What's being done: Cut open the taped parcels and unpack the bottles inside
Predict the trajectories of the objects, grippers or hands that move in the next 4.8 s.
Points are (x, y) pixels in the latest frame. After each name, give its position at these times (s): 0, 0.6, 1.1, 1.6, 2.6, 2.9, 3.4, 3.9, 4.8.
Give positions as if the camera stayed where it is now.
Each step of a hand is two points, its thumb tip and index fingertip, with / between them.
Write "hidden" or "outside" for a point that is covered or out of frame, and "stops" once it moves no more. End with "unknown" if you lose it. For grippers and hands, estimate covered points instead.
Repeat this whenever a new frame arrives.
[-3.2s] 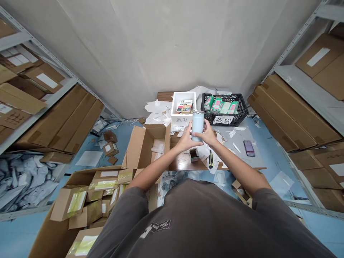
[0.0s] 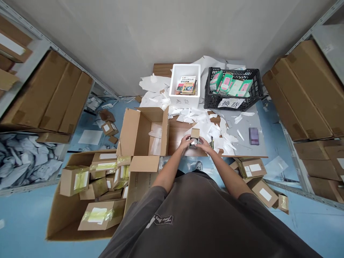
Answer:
green and pink product box: (195, 137) (195, 142) (195, 139) (192, 136) (242, 82) (238, 78) (226, 83) stops
open cardboard box with clear padding: (147, 135) (147, 135) (147, 135) (147, 135) (147, 135) (147, 135) (147, 135) (147, 135) (157, 143)
left hand: (195, 139)/(193, 136) (193, 146)/(194, 142) (193, 145)/(190, 134) (193, 143)/(188, 131) (242, 89)/(241, 74) (239, 81)/(237, 70) (211, 89)/(212, 75) (150, 141)/(148, 128) (146, 169)/(147, 170)
right hand: (195, 144)/(196, 134) (197, 145)/(197, 142) (196, 145)/(198, 135) (193, 140)/(194, 130) (244, 88)/(252, 78) (244, 80)/(247, 75) (221, 90)/(226, 81) (155, 131)/(155, 121) (166, 170)/(169, 163)

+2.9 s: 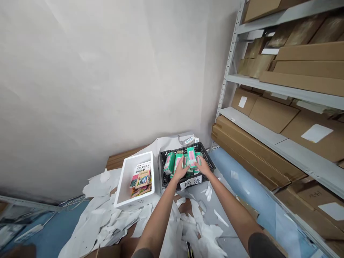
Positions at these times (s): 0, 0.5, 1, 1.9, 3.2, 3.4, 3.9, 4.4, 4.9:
green and pink product box: (191, 158) (183, 165) (183, 165) (183, 165) (183, 165) (183, 165) hidden hidden hidden
left hand: (190, 167)/(185, 156) (163, 193)/(160, 178) outside outside outside outside unknown
right hand: (194, 163)/(196, 156) (174, 190)/(175, 178) outside outside outside outside outside outside outside

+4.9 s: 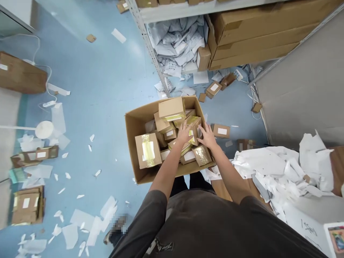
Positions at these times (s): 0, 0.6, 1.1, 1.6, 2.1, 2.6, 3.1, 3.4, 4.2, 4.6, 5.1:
yellow-taped parcel with white label: (193, 130) (188, 131) (182, 141) (175, 155) (181, 164) (183, 162) stops
yellow-taped brown parcel: (172, 110) (172, 110) (172, 110) (172, 110) (172, 110) (172, 110) (172, 109) (172, 110) (176, 133) (174, 144) (226, 188)
left hand: (193, 136)/(191, 125) (187, 143)/(183, 131) (181, 155)/(171, 139) (173, 169)/(160, 150) (176, 178)/(175, 161) (172, 135)/(168, 119) (172, 118)/(167, 101) (173, 119)/(168, 103) (170, 144)/(172, 126) (166, 155)/(169, 135) (208, 189)/(232, 184)
right hand: (198, 139)/(199, 126) (192, 140)/(191, 120) (191, 145)/(183, 131) (184, 160)/(176, 145) (186, 173)/(184, 156) (178, 132)/(177, 114) (179, 118)/(173, 101) (180, 119)/(173, 103) (185, 141)/(176, 126) (182, 156)/(175, 137) (221, 200)/(235, 189)

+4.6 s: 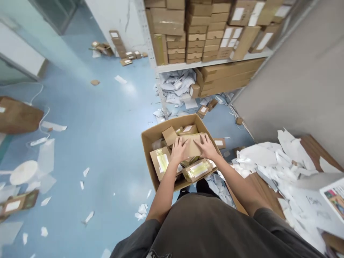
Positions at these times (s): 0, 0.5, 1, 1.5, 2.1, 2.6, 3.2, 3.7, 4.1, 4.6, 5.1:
yellow-taped brown parcel: (192, 145) (242, 172) (268, 225) (279, 222) (291, 230) (296, 223) (284, 220) (292, 224) (287, 216) (285, 217) (278, 209)
left hand: (187, 157)/(189, 139) (229, 178)/(245, 166) (257, 220)/(269, 213) (259, 229)/(273, 220) (287, 223)/(291, 212) (283, 222)/(293, 217) (280, 217)/(286, 207) (291, 215)/(291, 208) (280, 212)/(286, 204) (287, 212)/(290, 199) (265, 208)/(282, 199)
right hand: (200, 156)/(194, 139) (241, 187)/(249, 171) (259, 235)/(272, 223) (280, 233)/(276, 225) (303, 239)/(302, 231) (286, 231)/(297, 229) (285, 226)/(295, 224) (303, 235)/(306, 229) (288, 233)/(298, 227) (297, 226)/(301, 224) outside

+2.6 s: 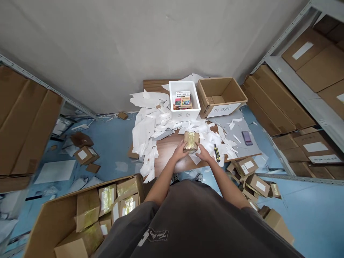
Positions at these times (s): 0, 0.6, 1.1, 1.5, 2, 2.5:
left hand: (190, 150)/(188, 140) (188, 149)/(184, 139) (186, 143)/(183, 138) (183, 150)/(180, 141) (184, 145)/(178, 136) (183, 154)/(180, 136)
right hand: (195, 151)/(195, 140) (194, 146)/(195, 137) (197, 141)/(196, 135) (196, 150)/(194, 140) (193, 141)/(194, 135) (212, 153)/(212, 146)

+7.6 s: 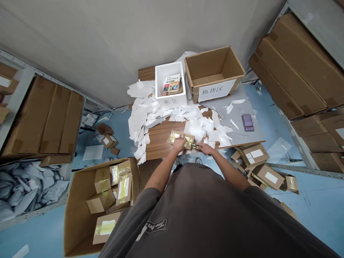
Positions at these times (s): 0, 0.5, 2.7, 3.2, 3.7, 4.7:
yellow and black utility knife: (196, 146) (200, 146) (193, 131) (192, 142) (193, 146) (192, 146)
left hand: (183, 147)/(186, 141) (185, 145)/(186, 133) (184, 151)/(183, 139) (184, 152)/(182, 138) (184, 151)/(183, 138) (182, 142)/(181, 134)
right hand: (197, 147)/(195, 146) (201, 148)/(199, 146) (189, 134)/(192, 133) (191, 145)/(197, 147) (191, 148)/(198, 150) (192, 148)/(194, 145)

